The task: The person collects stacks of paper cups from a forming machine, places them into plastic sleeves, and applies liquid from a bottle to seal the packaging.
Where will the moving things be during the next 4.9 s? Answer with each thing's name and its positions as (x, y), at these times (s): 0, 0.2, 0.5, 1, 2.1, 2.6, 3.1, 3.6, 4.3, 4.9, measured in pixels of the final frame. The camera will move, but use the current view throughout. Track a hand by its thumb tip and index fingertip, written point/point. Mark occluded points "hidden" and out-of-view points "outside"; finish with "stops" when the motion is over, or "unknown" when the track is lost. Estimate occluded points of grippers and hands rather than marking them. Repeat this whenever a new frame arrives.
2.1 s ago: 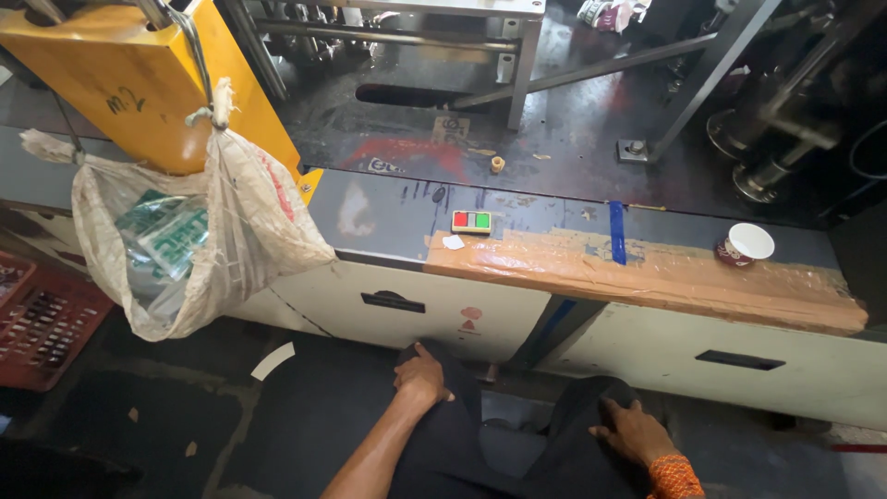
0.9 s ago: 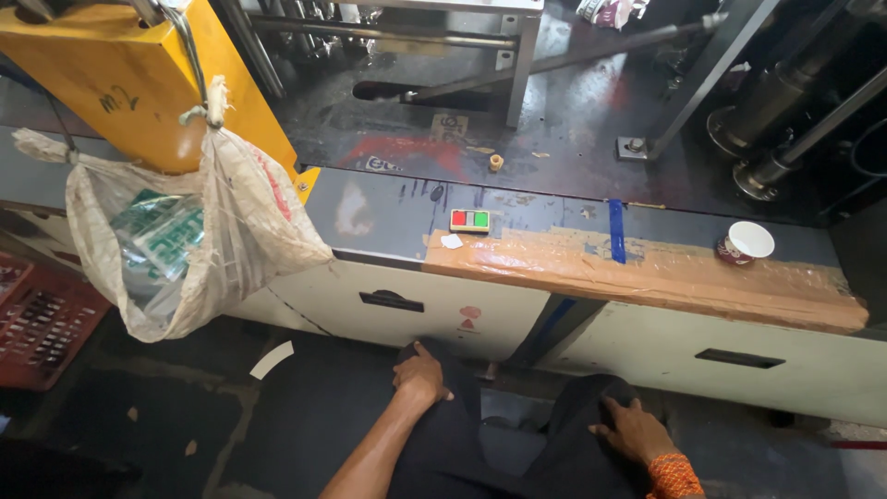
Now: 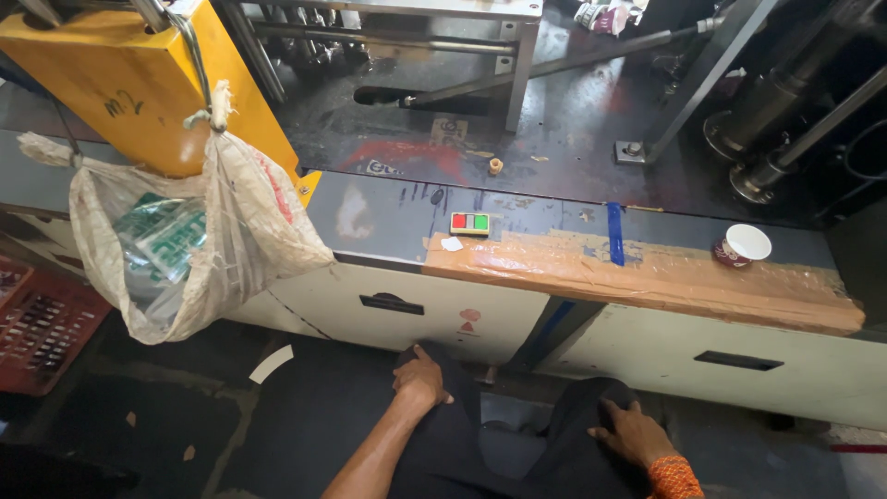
right hand: (591, 430)/(605, 399) (584, 415)/(599, 389) (585, 403)/(599, 387) (594, 392)/(608, 382) (581, 385)/(591, 374) (580, 388)/(586, 379) (584, 392)/(587, 381) (575, 413)/(586, 388) (590, 420)/(607, 371) (593, 412)/(609, 372)

